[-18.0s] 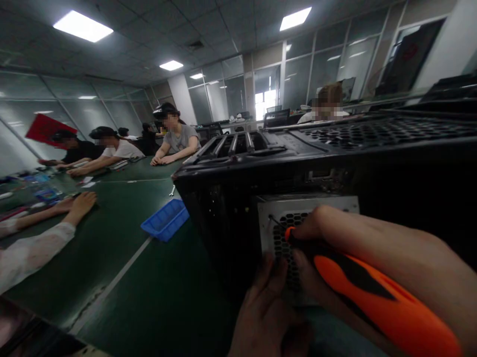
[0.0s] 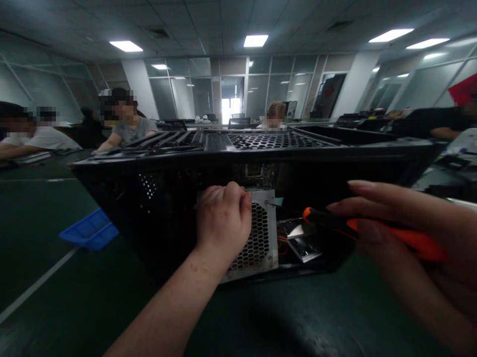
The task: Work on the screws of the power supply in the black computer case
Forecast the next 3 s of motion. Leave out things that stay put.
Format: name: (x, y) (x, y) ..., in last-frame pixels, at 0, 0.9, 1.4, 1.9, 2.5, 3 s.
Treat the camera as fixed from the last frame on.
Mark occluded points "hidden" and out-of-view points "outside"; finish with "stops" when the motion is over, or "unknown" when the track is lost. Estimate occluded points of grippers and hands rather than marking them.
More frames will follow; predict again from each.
orange and black screwdriver: hidden (354, 216) (357, 225) (359, 225) (361, 226) hidden

